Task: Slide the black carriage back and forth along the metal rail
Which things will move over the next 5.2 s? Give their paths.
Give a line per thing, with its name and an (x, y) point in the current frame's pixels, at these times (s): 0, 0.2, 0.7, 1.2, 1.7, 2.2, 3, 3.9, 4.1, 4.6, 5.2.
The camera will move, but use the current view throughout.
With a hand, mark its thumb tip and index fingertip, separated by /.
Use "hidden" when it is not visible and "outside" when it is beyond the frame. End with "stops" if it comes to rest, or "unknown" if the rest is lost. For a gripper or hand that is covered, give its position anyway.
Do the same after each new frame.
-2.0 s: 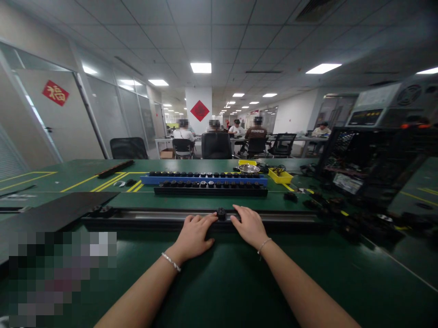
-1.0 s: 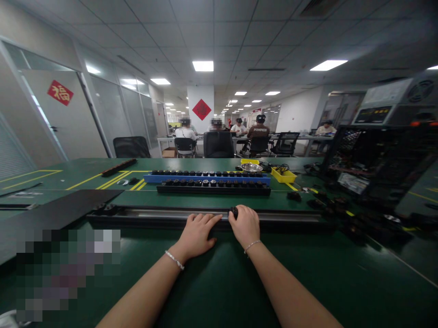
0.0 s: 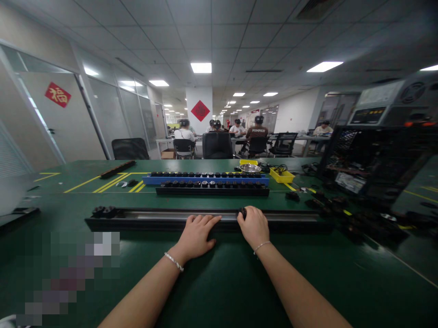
black carriage block: (243, 213) (246, 213) (252, 213) (255, 213) (260, 213) (268, 213) (278, 212) (287, 213) (289, 213) (295, 212) (303, 212)
right hand: (242, 213)/(243, 213) (244, 213)/(244, 213) (250, 213)/(251, 210) (252, 213)/(254, 210) (258, 213)/(260, 209) (266, 213)/(268, 208) (276, 213)/(278, 208) (285, 213)/(288, 208) (287, 213)/(290, 208) (292, 213)/(296, 208) (301, 213)/(304, 209)

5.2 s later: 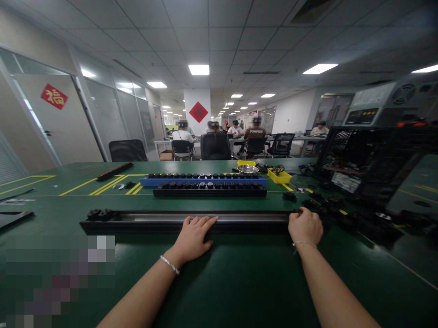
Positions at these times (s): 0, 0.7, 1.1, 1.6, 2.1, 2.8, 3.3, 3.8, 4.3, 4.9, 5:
black carriage block: (299, 212) (306, 214) (311, 214) (323, 215) (329, 216) (337, 215) hidden hidden hidden hidden hidden
black carriage block: (105, 214) (105, 214) (105, 214) (105, 214) (105, 214) (105, 214) (105, 214) (105, 214) (105, 214) (117, 214) (119, 214)
right hand: (297, 213)/(301, 209) (304, 214)/(309, 210) (305, 214)/(310, 211) (317, 215)/(323, 212) (323, 215)/(327, 213) (333, 216)/(336, 211) unknown

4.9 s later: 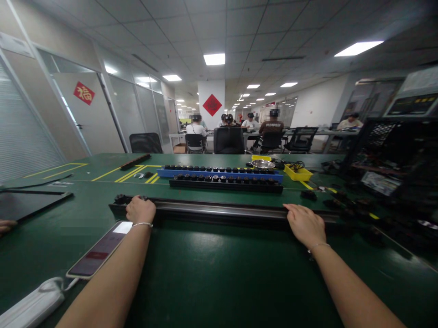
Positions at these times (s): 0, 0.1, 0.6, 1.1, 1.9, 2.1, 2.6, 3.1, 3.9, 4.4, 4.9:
black carriage block: (139, 200) (140, 200) (147, 199) (152, 199) (156, 201) (158, 201) (162, 201) (168, 201) (177, 202) (182, 203) (185, 203)
left hand: (148, 200)/(140, 197) (149, 200)/(141, 197) (153, 199)/(145, 197) (158, 199)/(148, 197) (161, 199)/(152, 196) (163, 200)/(153, 196) (168, 200)/(158, 196) (173, 201)/(164, 196) (182, 202)/(174, 195) (187, 203)/(179, 194) (189, 203)/(181, 194)

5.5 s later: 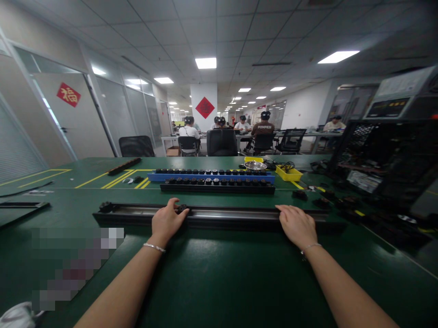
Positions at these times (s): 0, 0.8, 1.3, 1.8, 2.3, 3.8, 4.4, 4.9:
black carriage block: (182, 210) (187, 210) (189, 210) (193, 211) (197, 211) (207, 211) (214, 212) (218, 212)
left hand: (186, 209)/(178, 202) (190, 211)/(184, 206) (191, 212)/(185, 208) (193, 213)/(189, 208) (195, 215)/(193, 210) (200, 221)/(202, 216) (203, 225)/(209, 216) (205, 230)/(212, 216)
right hand: (283, 212)/(276, 206) (282, 212)/(276, 206) (283, 212)/(276, 207) (282, 211)/(276, 207) (283, 212)/(276, 207) (283, 212)/(276, 207) (283, 212)/(275, 207) (272, 212)/(265, 209)

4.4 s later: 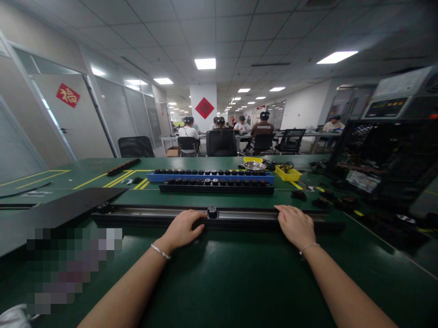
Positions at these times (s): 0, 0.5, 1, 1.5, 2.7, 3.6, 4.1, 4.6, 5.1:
black carriage block: (212, 212) (216, 213) (219, 212) (222, 213) (226, 212) (232, 212) (235, 213) (240, 212) (243, 212)
left hand: (202, 226)/(207, 217) (204, 230)/(210, 216) (206, 233)/(213, 216) (209, 235)/(217, 217) (210, 238)/(219, 219) stops
right hand: (281, 212)/(274, 207) (270, 213)/(264, 209) (239, 229)/(231, 216) (240, 231)/(228, 216) (240, 230)/(230, 218) (242, 228)/(234, 217) (242, 226)/(238, 217) (244, 222)/(242, 219) (247, 219)/(246, 221)

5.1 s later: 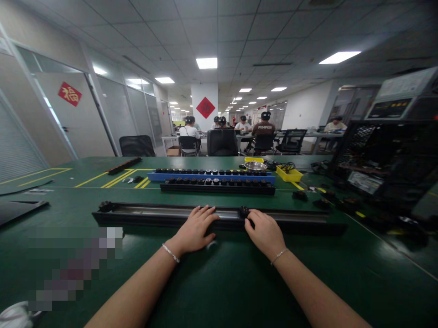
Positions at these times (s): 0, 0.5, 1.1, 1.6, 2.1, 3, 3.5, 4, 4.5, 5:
black carriage block: (244, 212) (247, 212) (250, 212) (253, 213) (259, 212) (268, 212) (270, 212) (277, 212) (281, 212) (285, 211)
right hand: (248, 220)/(247, 221) (248, 216)/(251, 224) (248, 215)/(249, 205) (251, 215)/(251, 209) (259, 215)/(258, 205) (267, 214)/(266, 208) (270, 214)/(269, 207) (276, 215)/(275, 207) (280, 214)/(280, 207) (282, 214)/(283, 207)

